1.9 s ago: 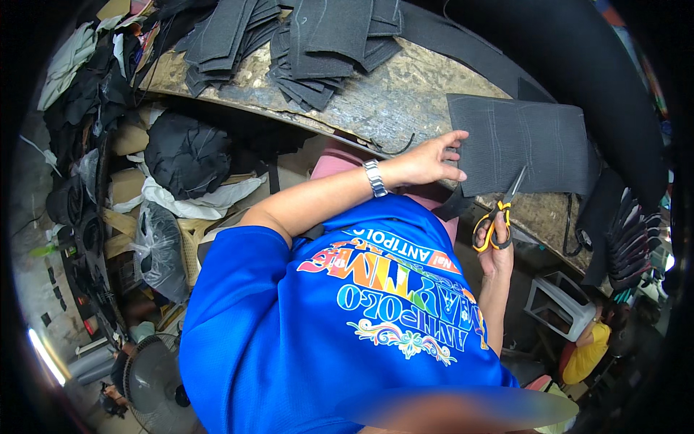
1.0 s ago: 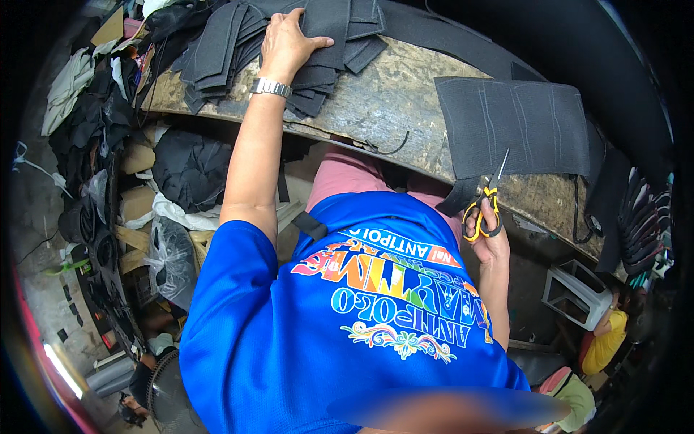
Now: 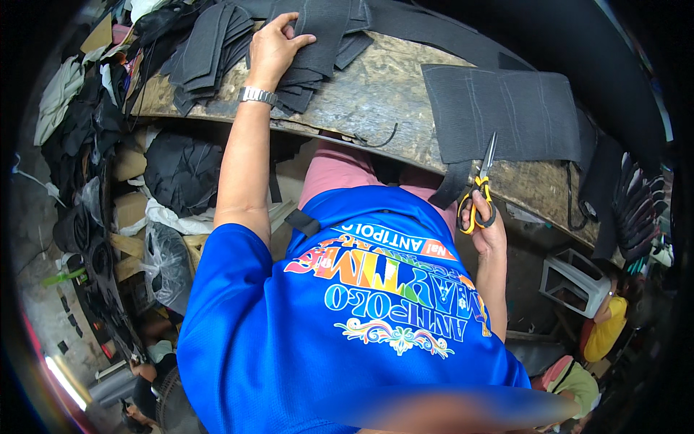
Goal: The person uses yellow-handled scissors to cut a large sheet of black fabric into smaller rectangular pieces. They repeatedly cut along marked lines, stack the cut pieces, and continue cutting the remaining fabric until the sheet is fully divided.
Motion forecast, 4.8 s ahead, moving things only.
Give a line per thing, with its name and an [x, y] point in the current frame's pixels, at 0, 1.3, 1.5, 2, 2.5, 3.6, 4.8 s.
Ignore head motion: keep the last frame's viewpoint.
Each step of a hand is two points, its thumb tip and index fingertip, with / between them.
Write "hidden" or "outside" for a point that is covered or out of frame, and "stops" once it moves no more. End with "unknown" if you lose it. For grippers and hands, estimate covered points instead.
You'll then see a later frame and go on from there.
yellow-handled scissors: [480, 184] [448, 161] [448, 163] [450, 164] [455, 159] [463, 161] [470, 210]
tapered black fabric piece: [320, 33] [398, 99] [394, 98] [396, 104] [399, 113] [296, 31] [304, 38]
left hand: [312, 39]/[293, 20] [427, 118]/[440, 120] [426, 119]/[439, 121] [425, 128]/[435, 126] [425, 139]/[431, 140] [284, 47]/[264, 16] [458, 109]/[461, 76]
right hand: [476, 191]/[469, 205] [437, 183]/[431, 178] [441, 185]/[431, 181] [441, 182]/[434, 188] [441, 172]/[439, 180] [447, 176]/[447, 183] [470, 230]/[458, 226]

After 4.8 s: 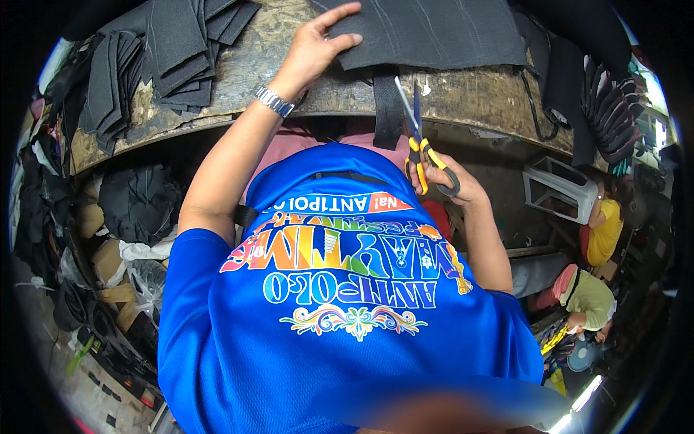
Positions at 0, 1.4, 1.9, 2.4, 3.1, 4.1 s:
yellow-handled scissors: [419, 144] [405, 139] [397, 120] [395, 115] [391, 102] [368, 75]
large chalk-marked black fabric sheet: [428, 27] [404, 49] [390, 58] [386, 56] [383, 54] [387, 49]
left hand: [370, 41]/[365, 5] [349, 87]/[338, 39] [349, 101]/[339, 50] [349, 101]/[336, 49] [345, 103]/[323, 47] [329, 94]/[313, 40]
right hand: [423, 166]/[410, 165] [407, 152]/[408, 171] [409, 132]/[401, 158] [397, 123]/[397, 147] [392, 118]/[402, 138] [365, 82]/[368, 100]

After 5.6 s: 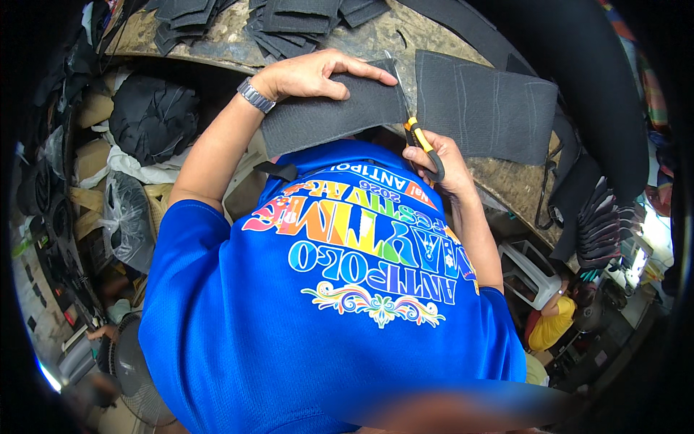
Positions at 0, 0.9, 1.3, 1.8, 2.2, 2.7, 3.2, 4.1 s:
yellow-handled scissors: [412, 125] [449, 138] [454, 189] [437, 173] [438, 167] [439, 167] [436, 165] [442, 143]
large chalk-marked black fabric sheet: [485, 109] [485, 109] [485, 109] [476, 99] [467, 98] [462, 99] [458, 99] [454, 98]
rectangular black fabric piece: [331, 114] outside outside outside outside outside outside hidden
left hand: [346, 99]/[392, 81] outside [407, 162]/[428, 146] [413, 112]/[425, 95] [401, 116]/[421, 87] [398, 117]/[418, 89] [396, 116]/[417, 88] [395, 126]/[418, 87]
right hand: [403, 149]/[410, 153] [436, 154]/[432, 161] [454, 208]/[435, 208] [439, 188]/[423, 195] [438, 183]/[424, 186] [438, 185]/[428, 188] [433, 179]/[428, 187] [434, 149]/[435, 168]

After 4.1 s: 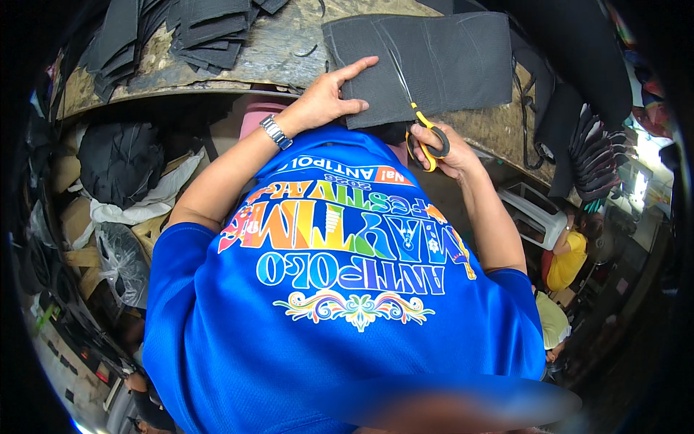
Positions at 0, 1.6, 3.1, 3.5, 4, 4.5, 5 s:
yellow-handled scissors: [418, 114] [408, 77] [447, 97] [426, 118] [424, 117] [414, 112] [429, 136]
large chalk-marked black fabric sheet: [421, 65] hidden [444, 59] [438, 58] [439, 56] [445, 53] [433, 52]
right hand: [411, 123]/[416, 142] [406, 89]/[404, 105] [430, 107]/[428, 116] [422, 121]/[415, 135] [415, 119]/[410, 134] [406, 115]/[398, 131] [429, 159]/[412, 167]

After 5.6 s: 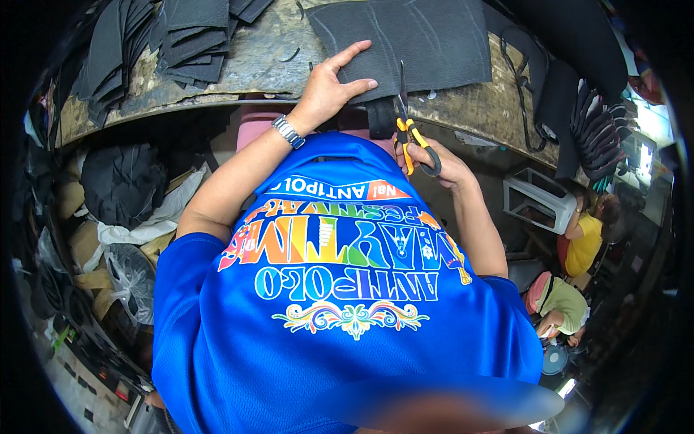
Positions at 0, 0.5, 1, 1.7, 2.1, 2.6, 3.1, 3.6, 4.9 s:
yellow-handled scissors: [406, 126] [406, 127] [404, 126] [405, 106] [405, 97] [403, 92] [392, 87] [387, 73] [400, 80]
large chalk-marked black fabric sheet: [403, 47] [403, 42] [403, 46] [404, 49] [407, 53] [407, 53] [397, 49] [408, 49] [426, 43]
tapered black fabric piece: hidden hidden hidden hidden hidden hidden hidden [344, 64] [91, 54]
left hand: [374, 86]/[370, 46] [376, 86]/[369, 45] [375, 89]/[369, 48] [377, 94]/[369, 46] [375, 99]/[367, 46] [365, 83]/[361, 43] [349, 79]/[337, 29] [350, 85]/[340, 36] [126, 17]/outside
right hand: [405, 146]/[395, 150] [405, 145]/[400, 154] [401, 141]/[404, 164] [403, 115]/[399, 142] [403, 104]/[406, 134] [407, 97]/[404, 131] [400, 94]/[401, 124] [393, 76]/[385, 110] [387, 96]/[387, 115]

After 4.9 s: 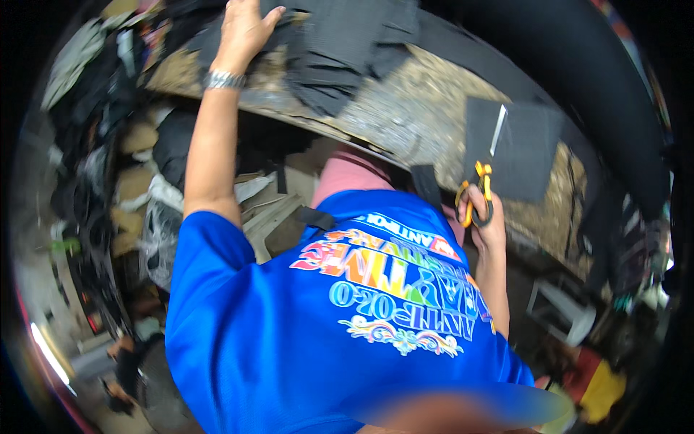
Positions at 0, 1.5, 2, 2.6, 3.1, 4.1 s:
yellow-handled scissors: [484, 174] [536, 215] [474, 224] [473, 206] [473, 198] [483, 173]
large chalk-marked black fabric sheet: [512, 149] [506, 136] [497, 140] [493, 149] [495, 157] [499, 160]
tapered black fabric piece: [239, 27] [254, 27] stops
left hand: [283, 15]/outside [455, 113]/[462, 95] [460, 151]/[464, 121] [454, 161]/[461, 128] [454, 169]/[463, 129] [455, 181]/[466, 138]
right hand: [471, 184]/[465, 198] [542, 198]/[533, 208] [473, 240]/[463, 248] [474, 219]/[459, 232] [472, 209]/[464, 227] [478, 178]/[476, 201]

